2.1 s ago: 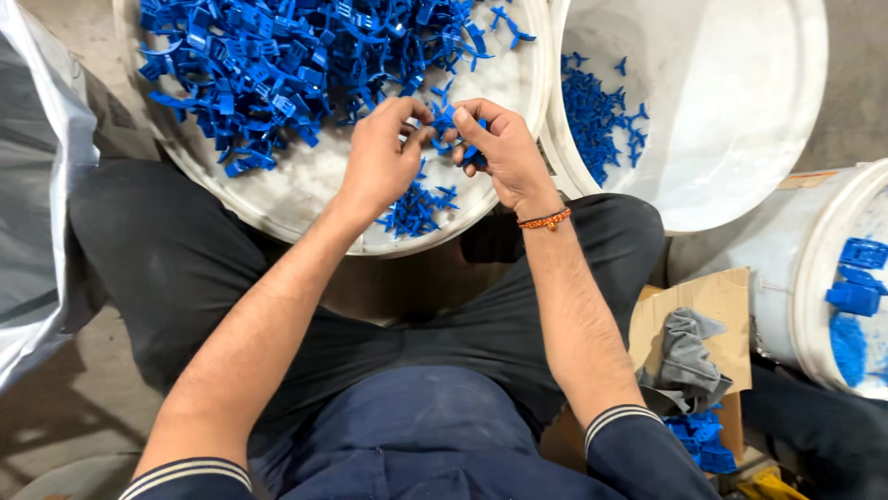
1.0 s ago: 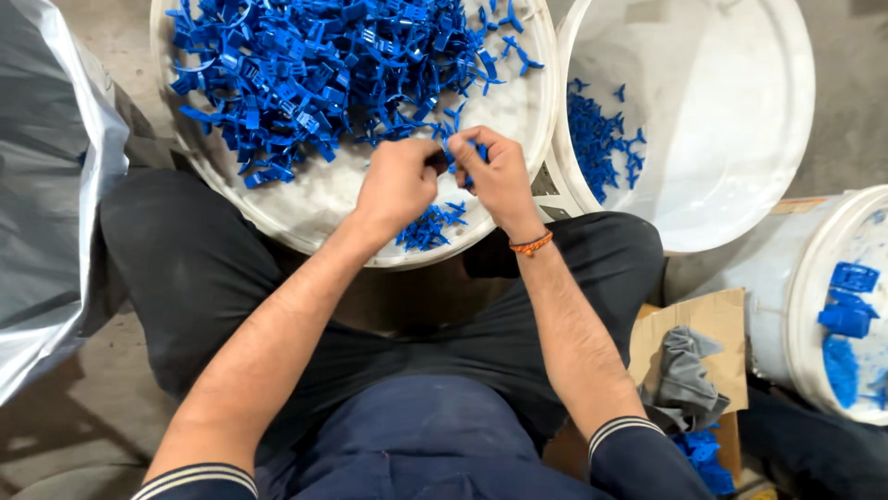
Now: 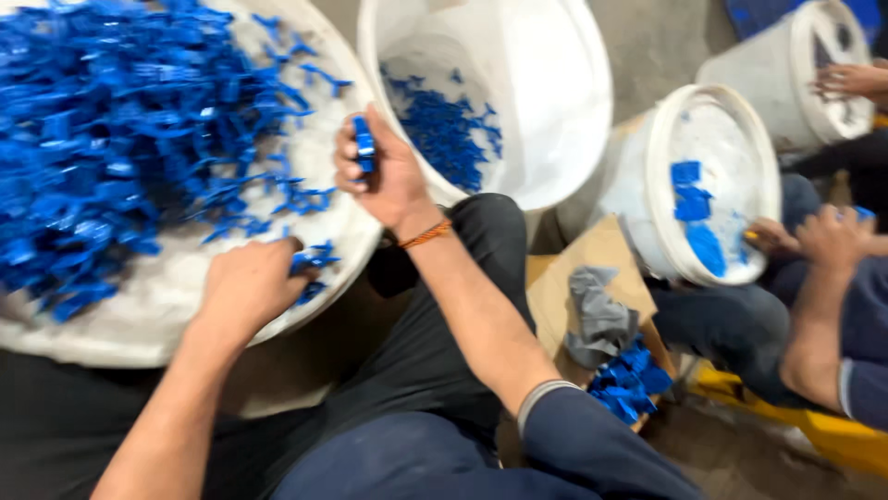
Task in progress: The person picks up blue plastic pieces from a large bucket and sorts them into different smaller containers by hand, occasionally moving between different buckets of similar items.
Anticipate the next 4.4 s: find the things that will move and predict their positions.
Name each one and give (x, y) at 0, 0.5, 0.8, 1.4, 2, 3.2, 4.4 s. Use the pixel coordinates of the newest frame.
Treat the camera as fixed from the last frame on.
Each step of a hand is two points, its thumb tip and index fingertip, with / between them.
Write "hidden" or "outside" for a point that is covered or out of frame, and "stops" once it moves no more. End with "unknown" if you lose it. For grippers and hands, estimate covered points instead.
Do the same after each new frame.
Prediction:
handful of blue plastic clips: (364, 146) (315, 180) (309, 182) (309, 179) (320, 173) (343, 158) (327, 176)
left hand: (313, 276)/(296, 258) (292, 206)/(287, 196) (290, 206)/(287, 194) (282, 203)/(286, 183) (290, 203)/(284, 182) (274, 186)/(269, 173) (262, 231)/(257, 214)
right hand: (374, 107)/(354, 133) (289, 179)/(298, 172) (287, 198)/(288, 174) (276, 208)/(278, 185) (293, 194)/(294, 171) (338, 131)/(333, 141) (305, 148)/(307, 153)

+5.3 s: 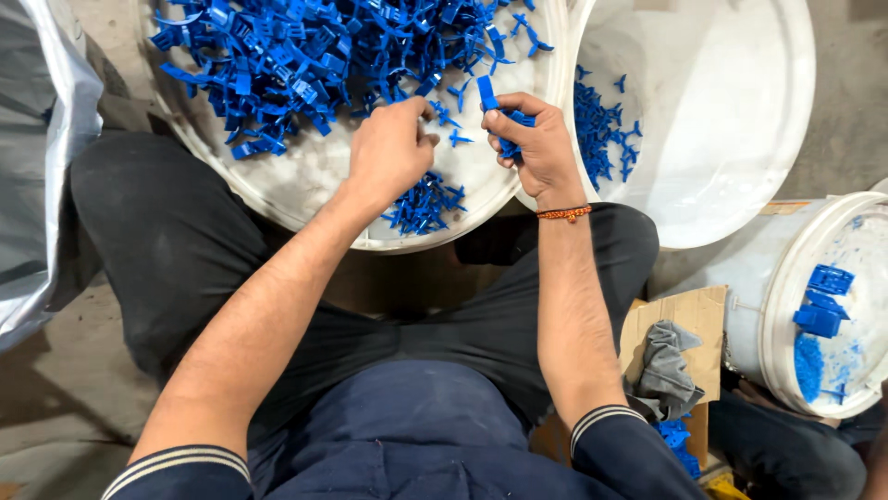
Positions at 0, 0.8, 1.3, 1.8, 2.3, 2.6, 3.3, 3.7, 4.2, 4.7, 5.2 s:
handful of blue plastic clips: hidden hidden hidden hidden (474, 148) (479, 147) (512, 144) (481, 140) (470, 128) (461, 116) (455, 121)
blue plastic clip: hidden hidden (431, 121) (432, 119) (446, 112) (455, 119) (463, 118) hidden hidden hidden hidden
left hand: (430, 138)/(429, 121) (390, 117)/(394, 100) (404, 125)/(407, 127) (425, 130)/(416, 114) (442, 124)/(431, 117) (445, 133)/(442, 119) (448, 127)/(450, 113) (449, 131)/(449, 109) (433, 148)/(415, 82) (419, 139)/(411, 143) (407, 142)/(395, 160)
right hand: (488, 115)/(488, 108) (578, 90)/(587, 68) (442, 129)/(445, 109) (466, 150)/(467, 133) (457, 175)/(468, 137) (461, 171)/(473, 140) (498, 102)/(497, 98) (490, 91)/(478, 113) (469, 152)/(457, 144) (444, 113)/(440, 124) (438, 122)/(439, 128)

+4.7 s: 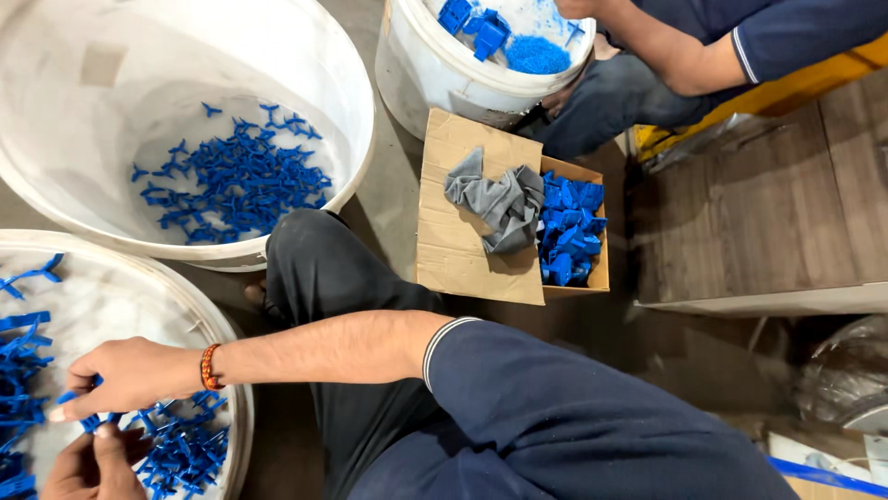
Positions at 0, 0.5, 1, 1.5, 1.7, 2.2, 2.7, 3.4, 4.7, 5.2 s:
handful of blue plastic clips: (86, 389) (85, 399) (158, 258) (241, 154) hidden hidden hidden hidden hidden hidden
handful of blue plastic clips: hidden hidden hidden hidden hidden hidden hidden (19, 498) (79, 483) (94, 489)
left hand: (105, 431)/(120, 428) (102, 446)/(127, 454) (177, 435)/(160, 421) (172, 450)/(170, 415) (174, 446)/(168, 416) (71, 490)/(74, 464) (86, 475)/(81, 466) outside (69, 474)/(90, 473) (52, 488)/(72, 470)
right hand: (61, 420)/(95, 406) (68, 429)/(93, 413) (140, 225)/(130, 246) (204, 83)/(222, 88) (169, 135)/(179, 137) (105, 363)/(85, 364) (98, 446)/(55, 455) (69, 424)/(68, 418) (157, 450)/(155, 445) outside

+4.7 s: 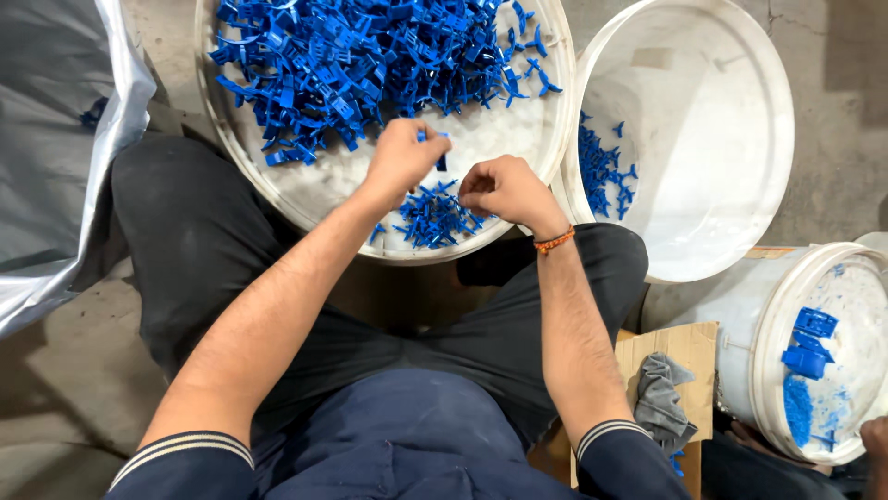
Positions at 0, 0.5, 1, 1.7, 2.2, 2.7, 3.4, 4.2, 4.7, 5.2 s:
handful of blue plastic clips: (436, 150) (428, 160) (419, 161) (429, 164) (434, 127) (419, 125) (429, 140) (452, 160) (450, 148) (448, 134)
left hand: (449, 144)/(440, 154) (436, 133)/(444, 142) (424, 135)/(423, 136) (445, 129)/(439, 140) (443, 96)/(445, 108) (424, 107)/(436, 95) (443, 96)/(439, 122) (476, 128)/(479, 136) (484, 158)/(481, 155) (471, 110)/(469, 112)
right hand: (464, 200)/(464, 195) (417, 91)/(432, 31) (449, 120)/(446, 92) (485, 150)/(488, 136) (482, 136)/(489, 95) (461, 153)/(452, 136) (487, 129)/(487, 122) (491, 137)/(491, 133) (494, 151)/(497, 130) (490, 133)/(484, 141)

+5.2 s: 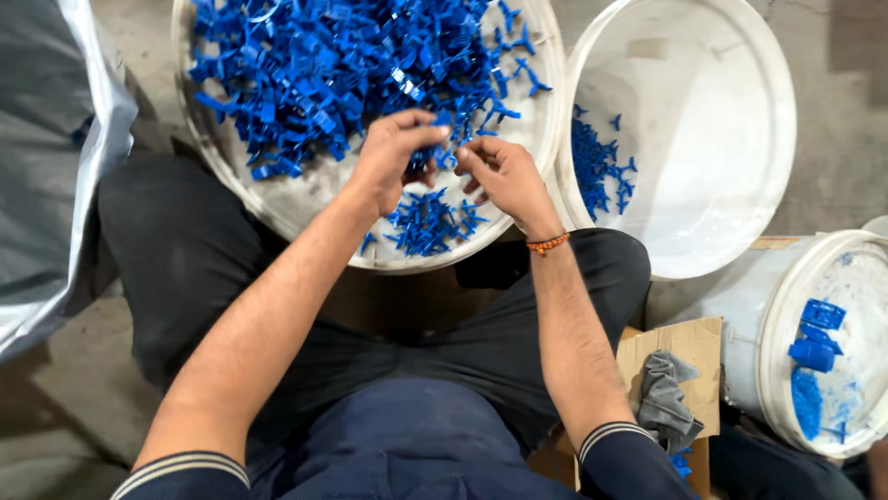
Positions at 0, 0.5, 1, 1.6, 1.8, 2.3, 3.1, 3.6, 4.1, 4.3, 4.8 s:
handful of blue plastic clips: (422, 156) (406, 150) (414, 163) (386, 154) (391, 154) (391, 149) (405, 170) (390, 153) (405, 161) (411, 176) (396, 155)
left hand: (443, 130)/(442, 131) (429, 118)/(407, 134) (424, 107)/(438, 122) (401, 104)/(401, 126) (401, 105)/(402, 131) (407, 114)/(412, 122) (429, 133)/(422, 136) (403, 123)/(399, 125) (419, 126)/(411, 140) (432, 136)/(429, 150) (413, 118)/(416, 134)
right hand: (466, 150)/(461, 157) (437, 163)/(442, 154) (446, 141)/(436, 153) (459, 169)/(462, 170) (463, 147)/(468, 137) (463, 151)/(464, 144) (451, 137)/(449, 135) (455, 185)/(457, 172) (463, 167)/(463, 169) (450, 160)/(449, 162) (443, 161)/(461, 159)

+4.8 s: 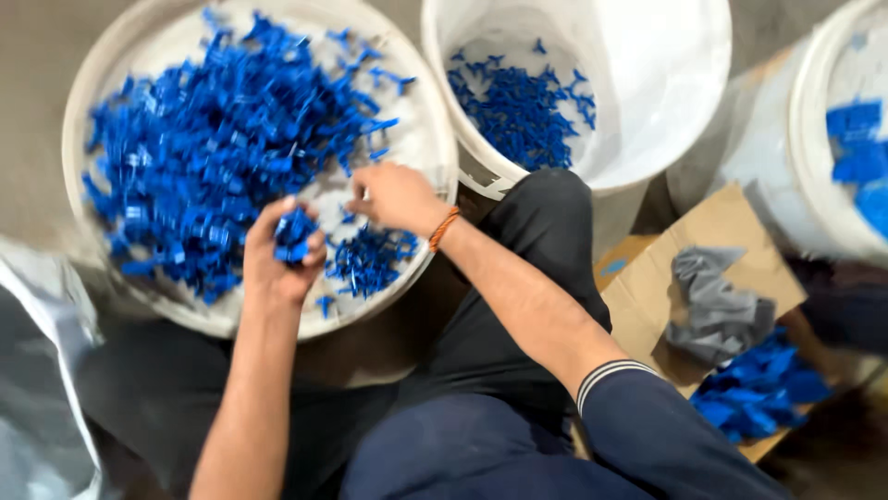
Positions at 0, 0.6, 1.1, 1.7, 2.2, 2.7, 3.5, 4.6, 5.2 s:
handful of blue plastic clips: (293, 235) (563, 61) hidden hidden hidden hidden hidden hidden hidden
blue plastic clip: hidden hidden hidden hidden hidden hidden (361, 185) (357, 210) (374, 219)
left hand: (285, 198)/(300, 207) outside/(484, 24) (327, 217)/(316, 205) (349, 228)/(314, 197) (336, 226)/(318, 200) (336, 194)/(353, 214) (357, 219)/(352, 218) (354, 219)/(353, 206) (327, 214)/(317, 202)
right hand: (346, 209)/(362, 197) (334, 203)/(336, 190) (365, 188)/(361, 177) (352, 194)/(336, 147) (366, 194)/(340, 170) (354, 161)/(353, 143) (341, 196)/(345, 200) (367, 215)/(372, 217) (361, 238)/(365, 230)

